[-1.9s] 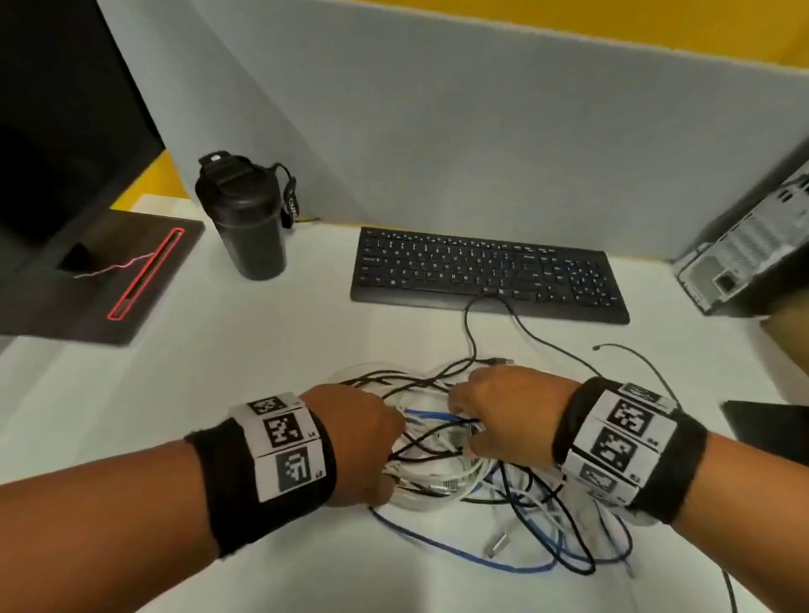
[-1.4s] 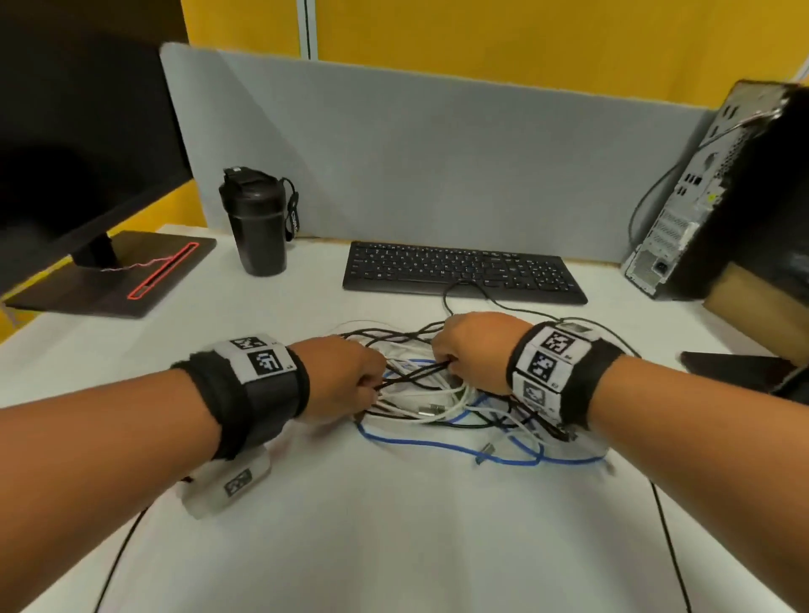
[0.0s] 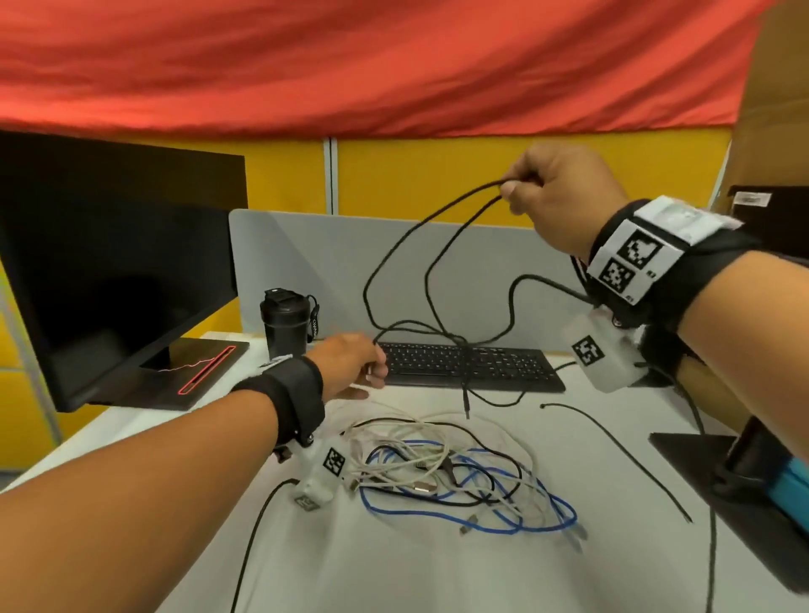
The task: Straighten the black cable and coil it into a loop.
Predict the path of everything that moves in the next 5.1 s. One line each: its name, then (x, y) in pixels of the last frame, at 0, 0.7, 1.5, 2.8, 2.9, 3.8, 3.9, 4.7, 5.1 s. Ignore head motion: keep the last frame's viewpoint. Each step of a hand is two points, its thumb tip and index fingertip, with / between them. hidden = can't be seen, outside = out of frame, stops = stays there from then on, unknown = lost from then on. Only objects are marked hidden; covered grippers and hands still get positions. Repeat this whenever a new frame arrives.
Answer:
black USB cable: (442, 253) (436, 239) (429, 217) (415, 238) (409, 242) (409, 273) (416, 268) (376, 350) (368, 334)
left hand: (379, 352)/(385, 361) (395, 164)/(416, 165) (396, 216)/(404, 212) (422, 221)/(437, 236) (421, 198)/(440, 206) (383, 322)/(411, 351) (387, 335)/(411, 369) (379, 331)/(395, 353) (363, 300)/(389, 316)
right hand: (509, 173)/(505, 180) (522, 250)/(514, 250) (451, 212)/(460, 245) (443, 210)/(444, 226) (429, 240)/(430, 261) (420, 206)/(436, 206) (431, 188)/(446, 189) (381, 328)/(389, 332) (375, 349)/(364, 370)

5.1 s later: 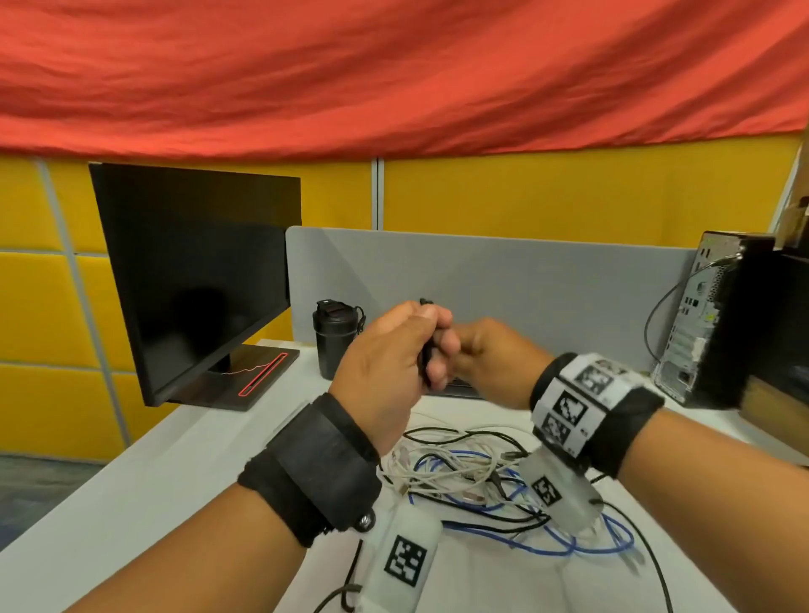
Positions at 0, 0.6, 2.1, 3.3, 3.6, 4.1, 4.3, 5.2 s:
black USB cable: (427, 344) (430, 383) (427, 261) (427, 284) (423, 311) (432, 290) (437, 297) (432, 279)
left hand: (425, 311)/(450, 327) (433, 361)/(451, 378) (406, 247)/(408, 263) (415, 224)/(423, 231) (419, 294)/(413, 309) (388, 244)/(364, 264) (391, 251)/(372, 268) (417, 304)/(398, 319)
right hand: (431, 358)/(423, 378) (438, 350)/(443, 352) (444, 300)/(437, 317) (421, 324)/(422, 344) (419, 329)/(415, 335) (494, 343)/(500, 364) (512, 361)/(521, 372) (455, 289)/(440, 283)

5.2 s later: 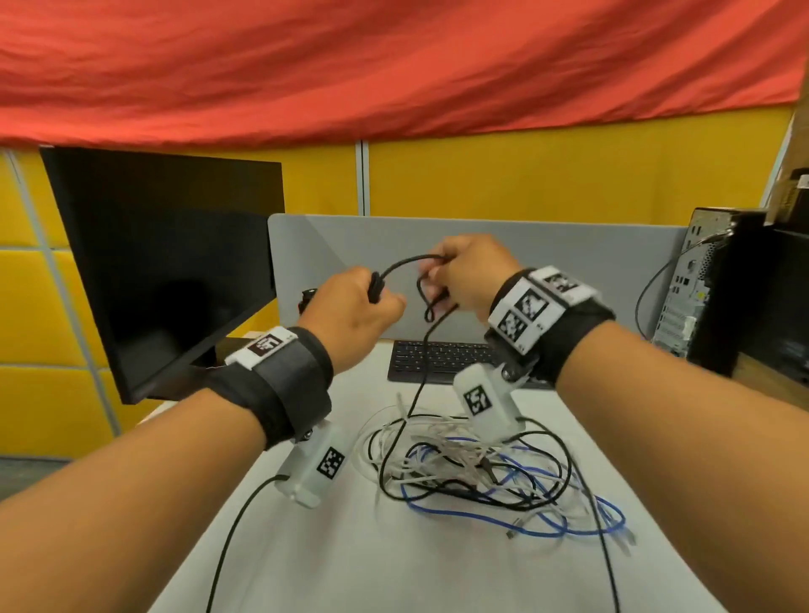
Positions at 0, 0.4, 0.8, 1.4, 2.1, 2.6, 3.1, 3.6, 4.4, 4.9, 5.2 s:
black USB cable: (415, 263) (424, 229) (433, 201) (373, 201) (415, 259) (414, 233) (400, 205) (406, 206) (436, 272) (404, 275) (399, 225)
left hand: (400, 290)/(380, 306) (434, 276)/(417, 299) (441, 212)/(434, 234) (401, 191)/(404, 220) (399, 277)/(410, 279) (411, 238)/(420, 257) (391, 202)/(400, 219) (398, 193)/(407, 213) (417, 283)/(389, 287) (383, 215)/(373, 247) (346, 141)/(359, 155)
right hand: (439, 273)/(423, 267) (449, 214)/(441, 172) (415, 318)/(421, 331) (479, 259)/(478, 279) (448, 246)/(449, 259) (424, 384)/(439, 397) (444, 423)/(438, 404) (421, 278)/(407, 274) (449, 262)/(430, 296) (446, 273)/(443, 287) (410, 289)/(409, 322)

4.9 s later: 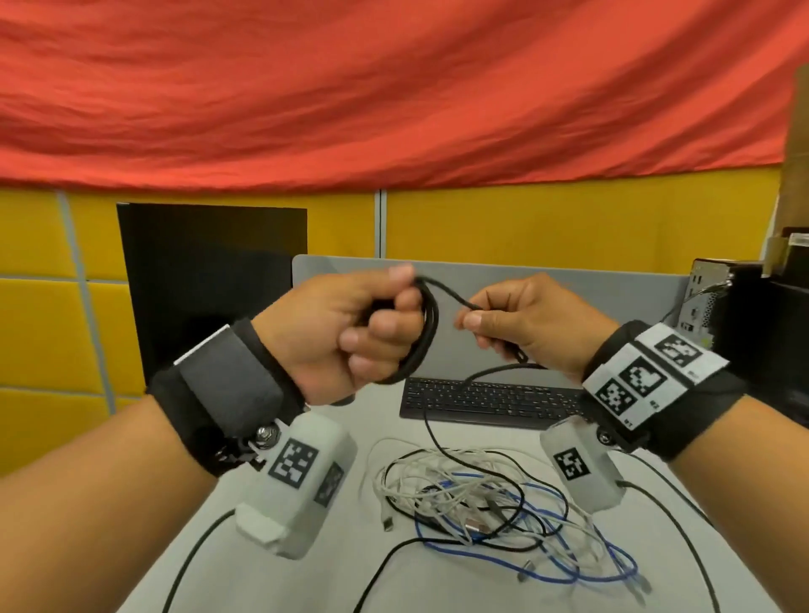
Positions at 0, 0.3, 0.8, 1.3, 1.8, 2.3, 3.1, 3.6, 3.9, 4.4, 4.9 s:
black USB cable: (427, 322) (424, 279) (370, 282) (439, 351) (444, 347) (423, 348) (441, 345) (446, 337) (470, 341) (445, 352) (413, 328)
left hand: (413, 274)/(405, 301) (383, 211)/(395, 225) (319, 222)/(331, 225) (441, 279)/(422, 286) (415, 338)/(428, 335) (437, 330)/(439, 312) (448, 355)/(448, 349) (473, 372)/(465, 319) (436, 401)/(424, 381) (392, 381)/(385, 404) (403, 331)/(403, 353)
right hand: (463, 319)/(460, 332) (431, 334)/(429, 363) (429, 411)/(412, 426) (477, 376)/(463, 398) (476, 354)/(476, 360) (445, 360)/(449, 373) (444, 351)/(453, 343) (482, 347)/(468, 318) (576, 207)/(585, 197) (558, 259)/(550, 241) (423, 327)/(421, 332)

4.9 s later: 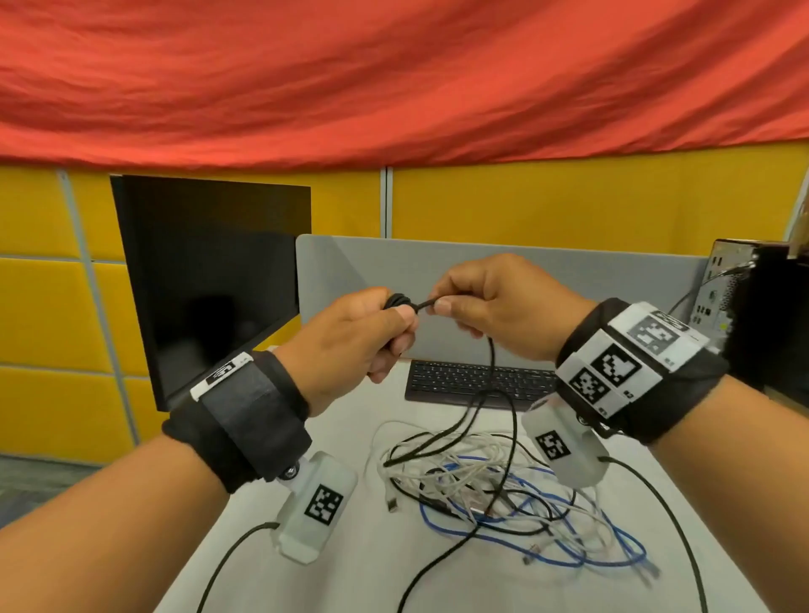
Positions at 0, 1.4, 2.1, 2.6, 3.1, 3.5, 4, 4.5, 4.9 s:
black USB cable: (420, 307) (375, 310) (386, 361) (435, 390) (442, 405) (434, 393) (438, 358) (456, 367) (471, 358)
left hand: (408, 310)/(409, 333) (370, 261)/(384, 268) (380, 355)/(379, 381) (433, 350)/(442, 380) (431, 359)/(440, 379) (426, 353)/(437, 384) (418, 328)/(437, 342) (443, 344)/(462, 354) (459, 342)/(461, 362)
right hand: (430, 306)/(428, 312) (399, 383)/(391, 406) (475, 352)/(471, 333) (431, 371)/(429, 347) (443, 357)/(431, 357) (478, 353)/(476, 358) (487, 345)/(481, 339) (451, 364)/(468, 314) (475, 354)/(486, 339)

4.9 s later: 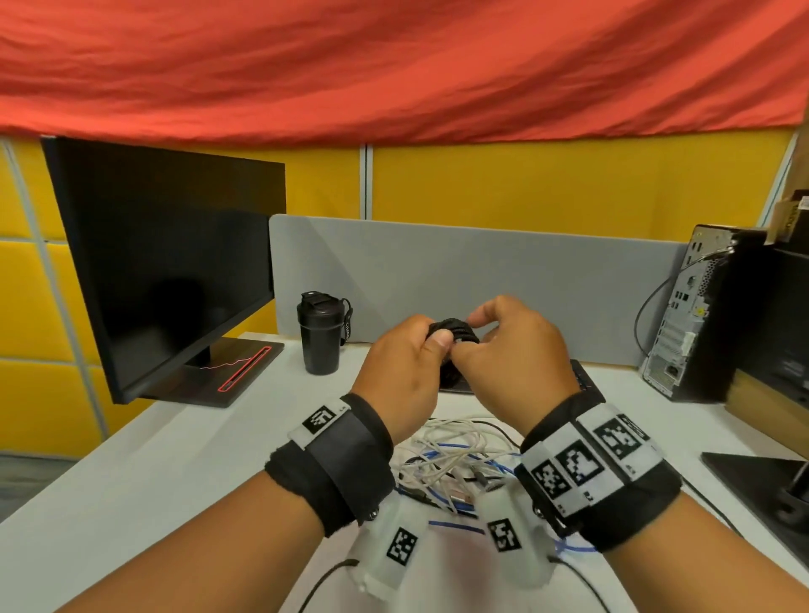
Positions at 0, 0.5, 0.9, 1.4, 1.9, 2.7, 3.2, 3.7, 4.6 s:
black USB cable: (453, 344) (456, 336) (380, 314) (408, 305) (428, 320) (396, 307) (382, 316) (372, 310) (418, 361)
left hand: (440, 328)/(443, 348) (445, 312)/(429, 335) (362, 286)/(361, 309) (381, 279)/(398, 293) (409, 284)/(421, 307) (368, 280)/(388, 294) (354, 285)/(375, 299) (339, 289)/(363, 299) (410, 321)/(419, 345)
right hand: (457, 340)/(469, 324) (497, 335)/(491, 312) (503, 336)/(489, 346) (456, 298)/(454, 297) (481, 304)/(477, 263) (507, 304)/(455, 335) (425, 384)/(421, 396) (476, 346)/(465, 344) (446, 367)/(433, 367)

